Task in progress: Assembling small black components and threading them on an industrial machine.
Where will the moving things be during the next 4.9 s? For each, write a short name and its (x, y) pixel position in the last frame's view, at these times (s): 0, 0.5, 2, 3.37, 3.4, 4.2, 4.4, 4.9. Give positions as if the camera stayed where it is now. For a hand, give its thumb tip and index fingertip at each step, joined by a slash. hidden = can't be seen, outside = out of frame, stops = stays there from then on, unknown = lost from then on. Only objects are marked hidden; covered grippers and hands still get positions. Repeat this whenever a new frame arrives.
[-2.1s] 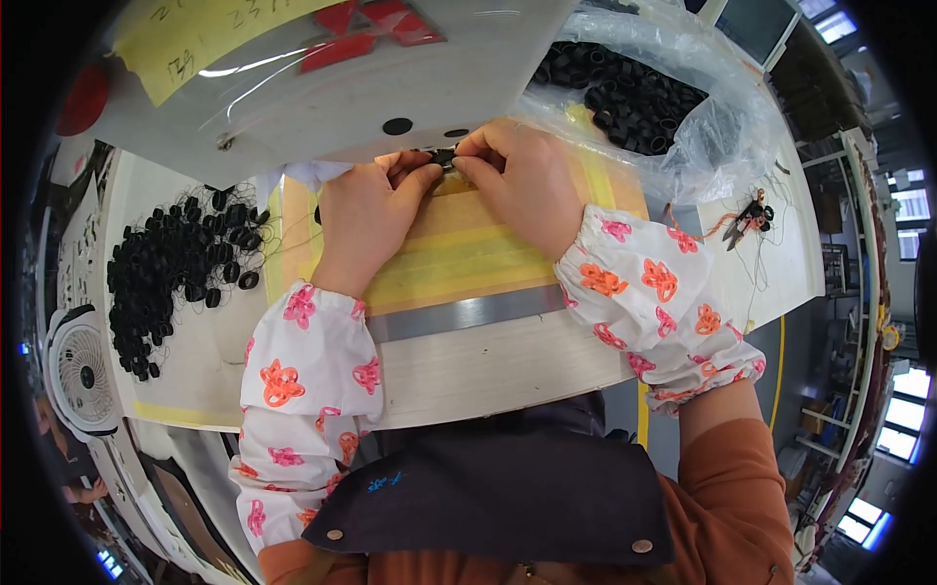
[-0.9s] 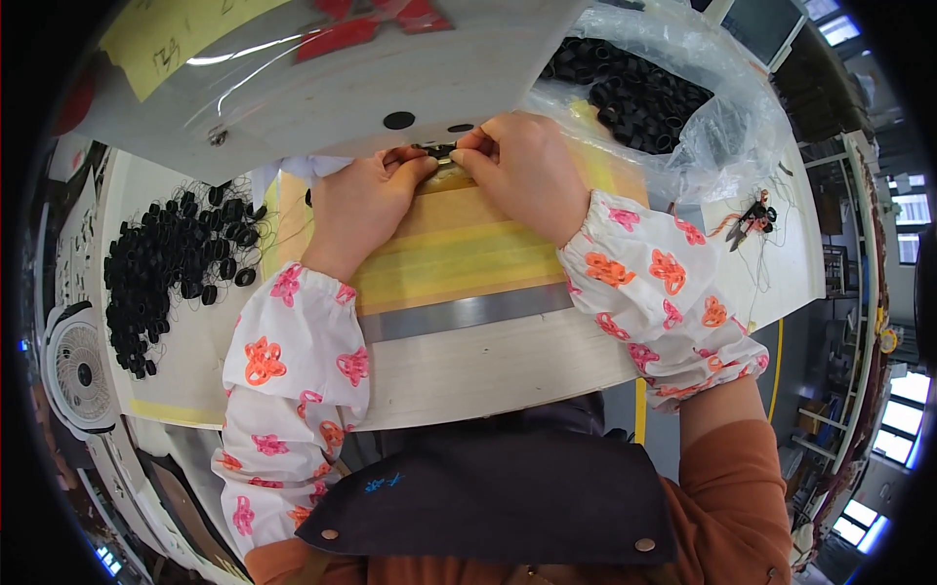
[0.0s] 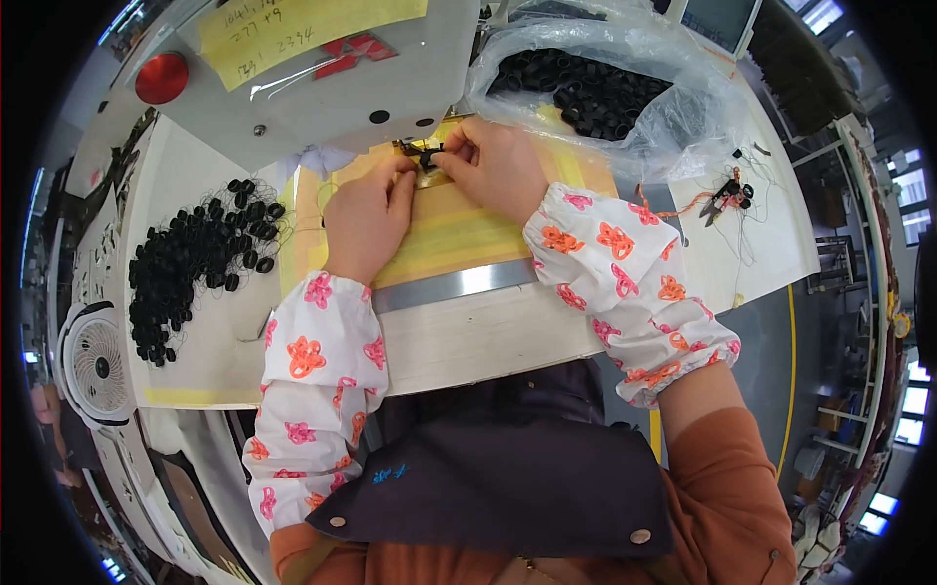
small black fabric loop: (426, 156) (448, 236) (433, 161) (431, 166) (428, 166) (426, 158) (400, 185) (380, 186)
left hand: (417, 181)/(409, 177) (406, 177)/(408, 170) (424, 168)/(411, 177) (418, 172)/(412, 171) (416, 174)/(411, 171) (419, 169)/(404, 179) (386, 209)/(367, 221) (382, 186)/(377, 163)
right hand: (442, 159)/(457, 150) (446, 248)/(445, 231) (452, 161)/(459, 156) (450, 165)/(460, 158) (449, 164)/(458, 158) (444, 163)/(455, 156) (500, 122)/(508, 113) (565, 100)/(558, 95)

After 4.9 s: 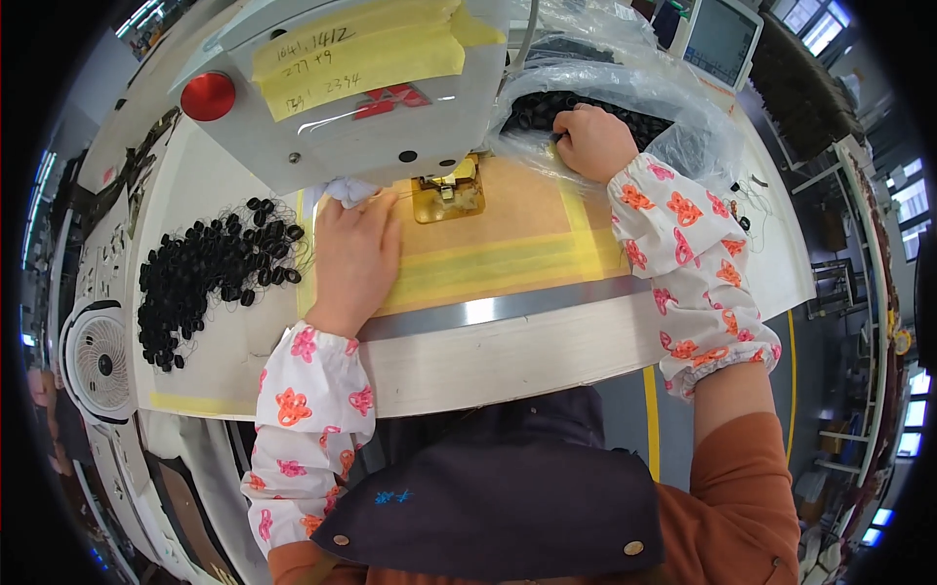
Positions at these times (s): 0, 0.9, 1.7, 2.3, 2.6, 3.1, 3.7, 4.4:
small black fabric loop: (392, 219) (355, 220) (355, 220) (355, 220) (355, 220) (355, 220) hidden hidden
small black fabric loop: hidden (561, 142) (449, 230) (450, 209) (455, 207) (451, 204) (447, 201) (442, 199)
left hand: (393, 218)/(389, 195) (428, 215)/(428, 211) (441, 248)/(440, 215) (468, 227)/(447, 214) (469, 225)/(448, 215) (469, 220)/(458, 212) (440, 213)/(430, 205) (430, 202)/(425, 199)
right hand: (569, 136)/(562, 131) (561, 148)/(548, 135) (457, 224)/(457, 207) (470, 216)/(456, 210) (478, 216)/(464, 213) (488, 216)/(484, 202) (463, 205)/(467, 197) (458, 195)/(462, 188)

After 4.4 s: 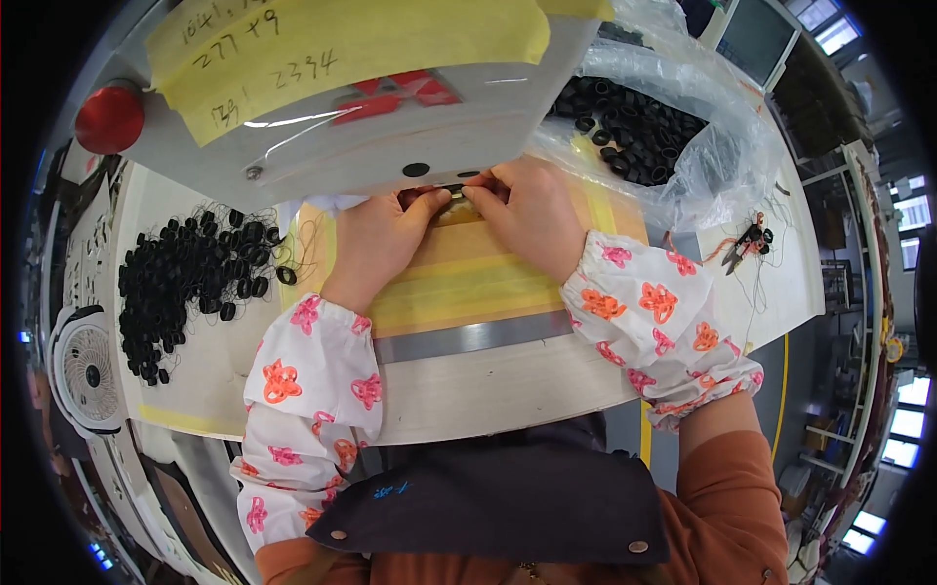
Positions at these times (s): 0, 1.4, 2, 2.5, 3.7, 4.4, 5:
small black fabric loop: (454, 190) (449, 184) (474, 219) (447, 213) (456, 191) stops
left hand: (440, 193)/(433, 188) (436, 194)/(412, 196) (456, 234)/(464, 228) (435, 209)/(436, 198) (445, 194)/(431, 194) (450, 196)/(421, 214) (453, 195)/(432, 199)
right hand: (473, 189)/(478, 179) (468, 189)/(482, 187) (477, 212)/(479, 209) (464, 224)/(464, 213) (477, 191)/(482, 189) (478, 192)/(486, 188) (487, 189)/(494, 185)

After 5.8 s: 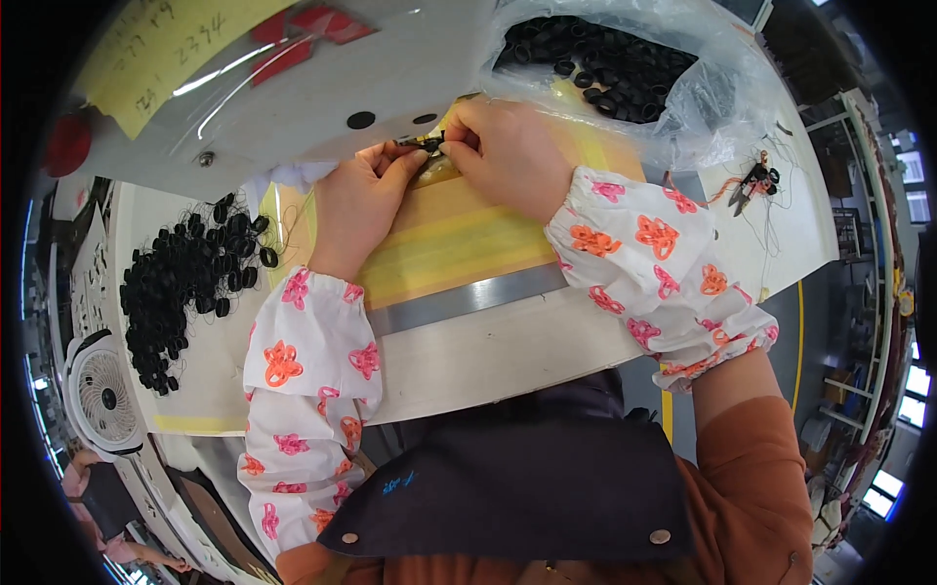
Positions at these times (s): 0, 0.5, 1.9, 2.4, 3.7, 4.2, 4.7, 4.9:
small black fabric loop: (430, 145) (326, 212) hidden hidden hidden hidden hidden hidden
small black fabric loop: hidden hidden (444, 172) (417, 191) (437, 150) (440, 145) (434, 147) (429, 148)
left hand: (418, 154)/(406, 163) (297, 200)/(286, 225) (408, 161)/(398, 167) (441, 196)/(431, 189) (425, 158)/(415, 162) (427, 151)/(411, 164) (428, 155)/(402, 164) (419, 155)/(397, 169)
right hand: (453, 142)/(460, 137) (569, 75)/(567, 63) (463, 183)/(461, 164) (460, 199)/(428, 184) (460, 145)/(465, 143) (457, 143)/(465, 137) (458, 146)/(473, 141) (455, 145)/(465, 138)

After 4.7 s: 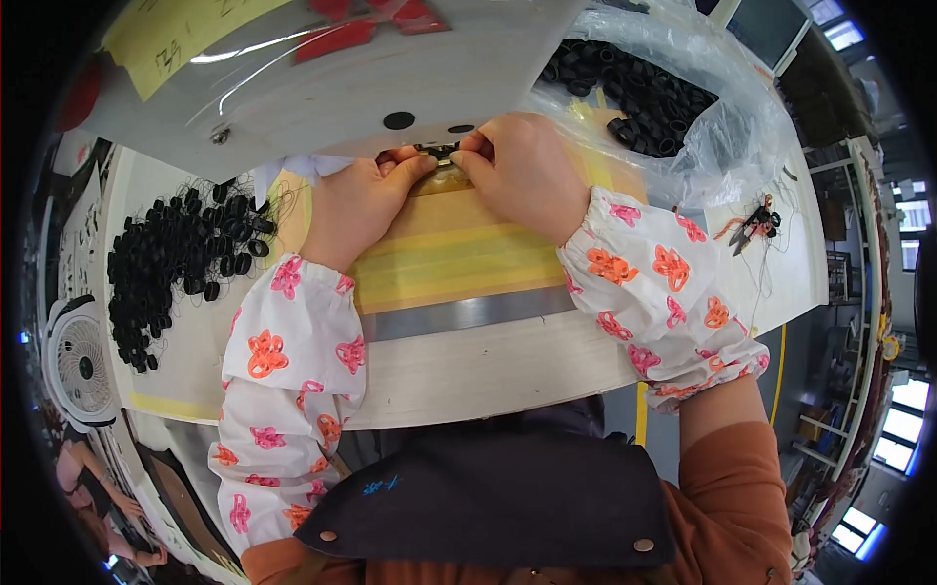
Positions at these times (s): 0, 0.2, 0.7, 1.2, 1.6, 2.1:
small black fabric loop: (442, 152) (437, 153) (432, 148) (454, 175) (454, 251) (439, 177)
left hand: (435, 160)/(407, 166) (426, 159)/(401, 170) (408, 160)/(386, 164) (437, 218)/(441, 208) (431, 181)/(428, 189) (430, 194)/(426, 175)
right hand: (467, 154)/(483, 151) (464, 153)/(475, 147) (457, 150)/(472, 146) (453, 190)/(459, 183) (457, 259)/(455, 245) (456, 180)/(459, 161)

